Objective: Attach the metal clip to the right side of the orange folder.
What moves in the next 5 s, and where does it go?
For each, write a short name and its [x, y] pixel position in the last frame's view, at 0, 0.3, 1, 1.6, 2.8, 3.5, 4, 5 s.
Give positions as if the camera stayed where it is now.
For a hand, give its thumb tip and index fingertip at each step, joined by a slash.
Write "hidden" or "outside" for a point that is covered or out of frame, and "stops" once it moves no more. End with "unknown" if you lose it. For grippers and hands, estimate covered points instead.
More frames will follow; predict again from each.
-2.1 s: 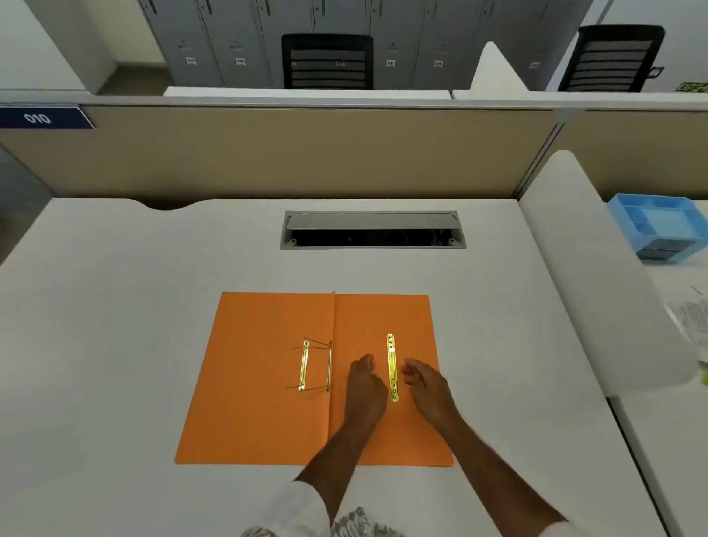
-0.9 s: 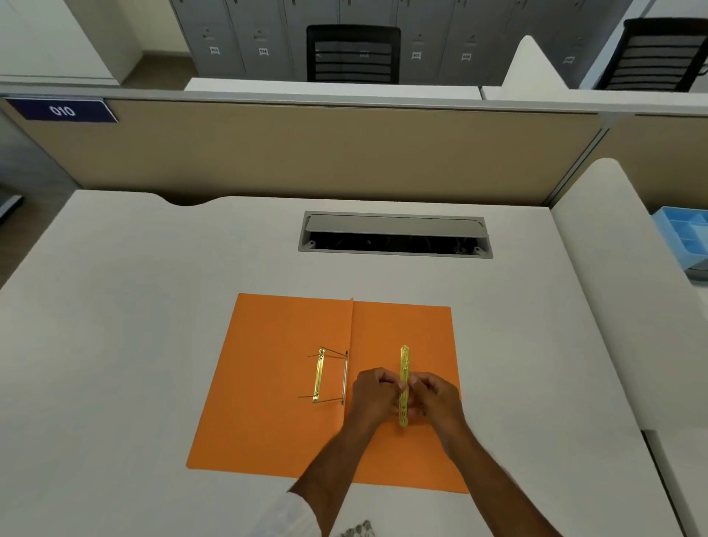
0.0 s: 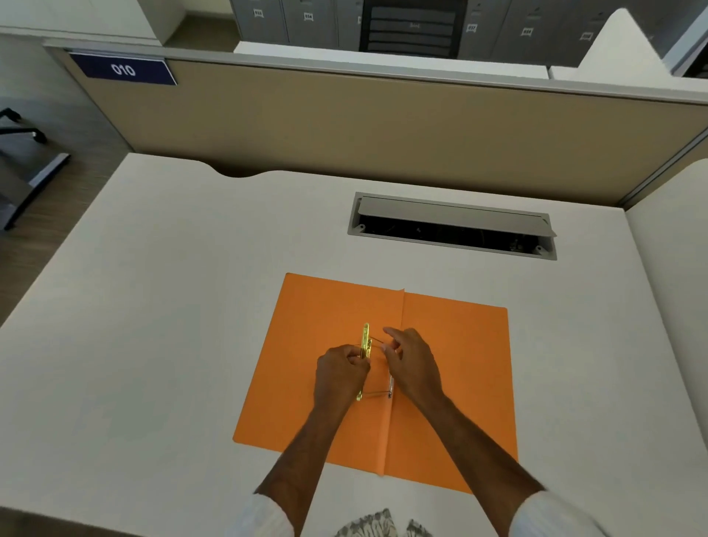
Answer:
gold metal clip bar: [364, 359] [366, 359] [368, 356] [371, 362] [368, 356] [372, 360] [387, 370] [379, 365]
left hand: [368, 359]/[365, 351] [367, 359]/[367, 353] [366, 363]/[370, 355] [373, 362]/[370, 356] [369, 354]/[367, 348] [374, 362]/[371, 355] [390, 368]/[387, 363] [386, 364]/[382, 358]
right hand: [384, 345]/[384, 328] [376, 344]/[375, 333] [377, 344]/[373, 340] [366, 412]/[367, 398] [381, 388]/[370, 387] [377, 388]/[372, 383] [394, 390]/[399, 357] [390, 344]/[387, 340]

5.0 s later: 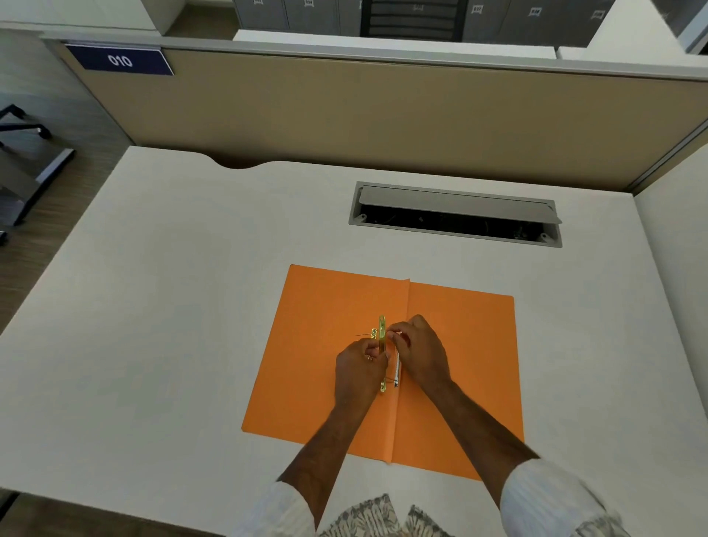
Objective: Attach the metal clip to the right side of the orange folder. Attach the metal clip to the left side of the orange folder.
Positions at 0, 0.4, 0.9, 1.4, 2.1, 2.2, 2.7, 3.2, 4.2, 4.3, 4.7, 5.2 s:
gold metal clip bar: [382, 353] [379, 353] [380, 353] [387, 361] [402, 363] stops
left hand: [388, 352]/[384, 346] [385, 351]/[381, 345] [384, 352]/[383, 347] [393, 358]/[386, 351] [397, 359]/[404, 358] [396, 360]/[405, 357] [396, 346]/[398, 338] [405, 334]/[407, 331] [412, 326]/[412, 325] [412, 325]/[412, 325] [408, 326]/[406, 323] [392, 338]/[397, 337]
right hand: [393, 333]/[390, 329] [390, 333]/[388, 332] [391, 334]/[387, 335] [403, 369]/[407, 338] [395, 404]/[403, 348] [396, 404]/[402, 348] [394, 400]/[404, 349] [394, 405]/[406, 356] [394, 403]/[406, 355] [394, 403]/[405, 355] [396, 401]/[403, 356] [401, 378]/[406, 352]

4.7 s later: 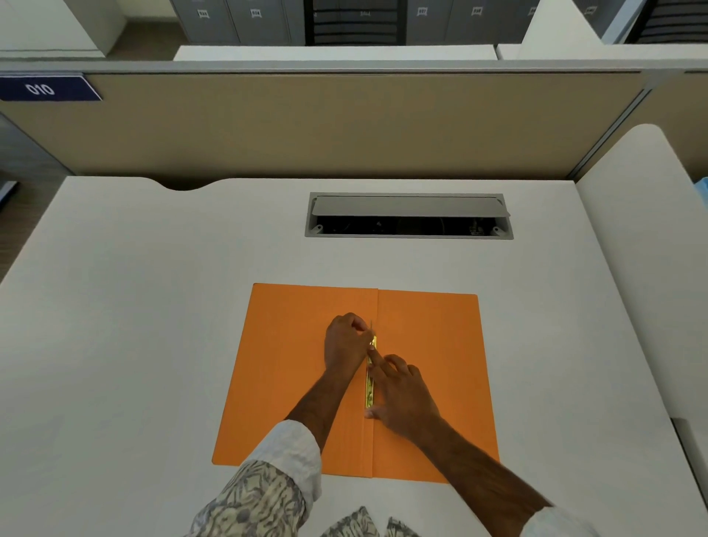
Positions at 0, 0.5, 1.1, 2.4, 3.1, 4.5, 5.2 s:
left hand: [370, 334]/[368, 332] [355, 349]/[359, 347] [369, 417]/[364, 410] [367, 422]/[371, 424] [365, 412]/[361, 409] [374, 420]/[373, 425] [370, 411]/[374, 416]
right hand: [365, 413]/[369, 365] [366, 389]/[370, 361] [364, 398]/[369, 372] [364, 400]/[370, 369] [364, 400]/[370, 370] [370, 394]/[370, 372] [367, 400]/[370, 368]

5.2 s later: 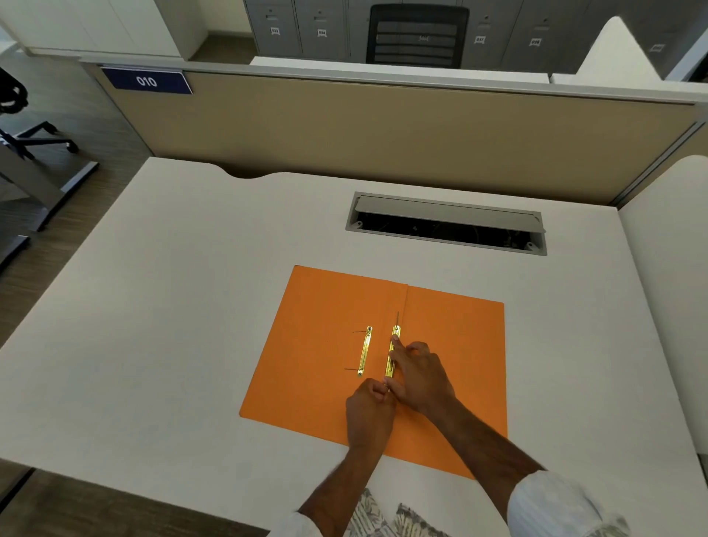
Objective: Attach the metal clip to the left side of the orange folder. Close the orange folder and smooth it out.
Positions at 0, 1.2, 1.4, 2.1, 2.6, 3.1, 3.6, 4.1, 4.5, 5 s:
orange folder: [388, 365] [388, 365] [388, 365] [384, 365] [381, 374] [431, 392] [463, 392] [439, 387] [388, 368] [293, 308]
left hand: [388, 391]/[390, 395] [385, 398]/[387, 404] [383, 396]/[379, 403] [244, 381]/[235, 390] [253, 371]/[272, 390] [395, 407]/[393, 412] [435, 443]/[436, 426] [431, 459]/[417, 404] [383, 435]/[360, 385] [274, 359]/[260, 320]
right hand: [385, 382]/[392, 355] [384, 383]/[391, 356] [383, 384]/[391, 358] [381, 412]/[390, 372] [389, 409]/[399, 375] [456, 427]/[440, 408] [535, 460]/[530, 447] [477, 477]/[491, 433] [421, 492]/[420, 441] [311, 401]/[321, 365]

